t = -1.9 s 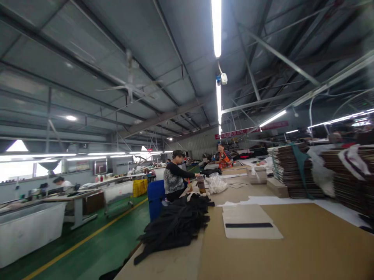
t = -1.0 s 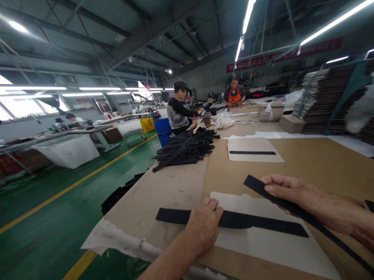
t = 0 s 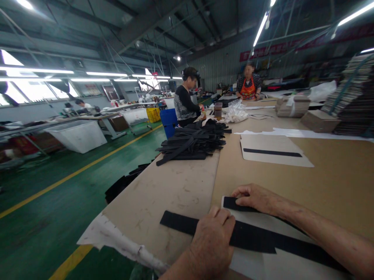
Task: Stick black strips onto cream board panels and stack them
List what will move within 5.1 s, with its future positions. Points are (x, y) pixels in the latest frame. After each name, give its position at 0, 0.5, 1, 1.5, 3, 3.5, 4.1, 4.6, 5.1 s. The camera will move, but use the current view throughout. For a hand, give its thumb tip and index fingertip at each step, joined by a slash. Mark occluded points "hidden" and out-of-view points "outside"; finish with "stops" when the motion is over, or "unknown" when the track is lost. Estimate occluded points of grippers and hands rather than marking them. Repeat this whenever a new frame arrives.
cream board panel with black stripe: (283, 255) (283, 255) (283, 255) (283, 255) (283, 255) (290, 252) (300, 278) (296, 277) (296, 277)
black strip: (279, 217) (278, 216) (284, 209) (278, 209) (288, 211) (299, 238) stops
bunch of black strips: (216, 231) (216, 231) (213, 229) (205, 228) (224, 220) (204, 225) (198, 240) (208, 242) (209, 239)
left hand: (231, 242)/(236, 227) (232, 246)/(235, 221) (231, 241)/(235, 222) (222, 237)/(232, 217) (225, 225)/(225, 205) (221, 231)/(227, 210) (219, 253)/(232, 223) (230, 258)/(236, 225) (232, 248)/(238, 220)
right hand: (238, 203)/(233, 201) (237, 204)/(232, 202) (281, 218)/(261, 206) (320, 227)/(323, 224) (308, 237)/(282, 214) (365, 259)/(324, 233) outside/(352, 265) (309, 252)/(283, 228) (314, 250)/(290, 234)

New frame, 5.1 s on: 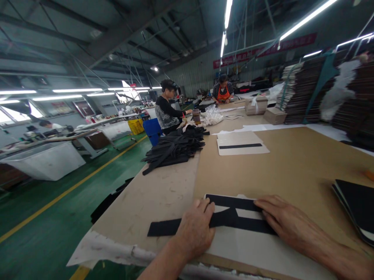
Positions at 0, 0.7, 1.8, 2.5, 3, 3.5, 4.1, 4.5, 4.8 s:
bunch of black strips: (193, 226) (195, 221) (190, 222) (192, 221) (175, 225) stops
left hand: (211, 227)/(215, 205) (218, 216)/(219, 200) (210, 224)/(214, 204) (212, 224)/(215, 205) (203, 203)/(201, 201) (204, 208)/(200, 205) stops
right hand: (265, 211)/(253, 206) (260, 211)/(240, 205) (292, 207)/(292, 198) (289, 214)/(288, 204) (237, 206)/(228, 204) (219, 208)/(212, 202) (218, 208)/(211, 202) (215, 208)/(211, 199) (214, 207)/(211, 201)

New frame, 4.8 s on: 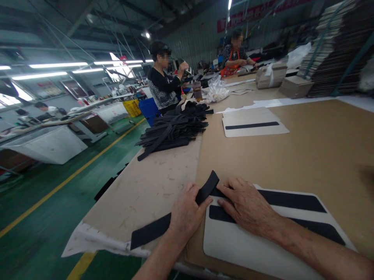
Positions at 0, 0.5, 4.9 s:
bunch of black strips: (177, 217) (178, 218) (238, 274)
left hand: (209, 198)/(204, 194) (209, 198)/(204, 194) outside

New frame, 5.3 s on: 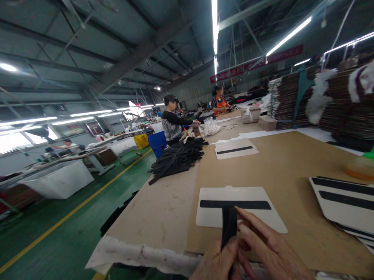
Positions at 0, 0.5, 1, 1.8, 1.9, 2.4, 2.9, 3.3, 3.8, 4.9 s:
bunch of black strips: (229, 237) (228, 234) (183, 229) (192, 210) (192, 210) (192, 210) (190, 210) (186, 211) (184, 210) (187, 207)
black strip: hidden (237, 232) (257, 190) (234, 192) (234, 192) (234, 194) (234, 189) (234, 193) (233, 193) (229, 192)
left hand: (241, 241)/(250, 258) (241, 245)/(249, 270) (195, 221)/(204, 215) (201, 212)/(207, 203) (201, 212)/(207, 203) (201, 210)/(206, 203) (198, 211)/(205, 205) (195, 211)/(205, 203) (196, 211)/(205, 202) (201, 203)/(209, 192)
right hand: (241, 224)/(233, 208) (241, 226)/(242, 240) (233, 176)/(240, 183) (209, 190)/(210, 190) (209, 190)/(210, 190) (209, 192)/(209, 192) (243, 188)/(242, 187) (255, 188)/(259, 190) (257, 188)/(260, 190) (251, 194)/(235, 190)

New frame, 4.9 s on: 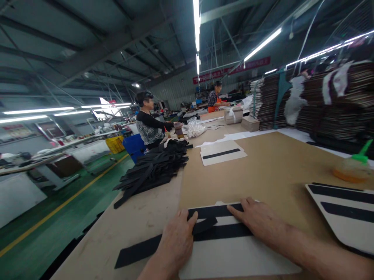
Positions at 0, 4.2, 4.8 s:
cream board panel with black stripe: (233, 237) hidden outside

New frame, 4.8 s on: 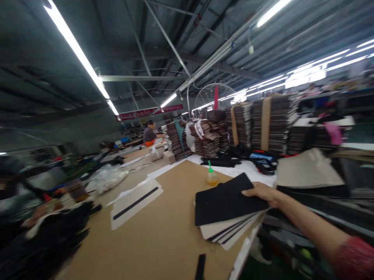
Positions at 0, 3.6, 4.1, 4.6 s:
cream board panel with black stripe: (229, 201) hidden (187, 235) (187, 235)

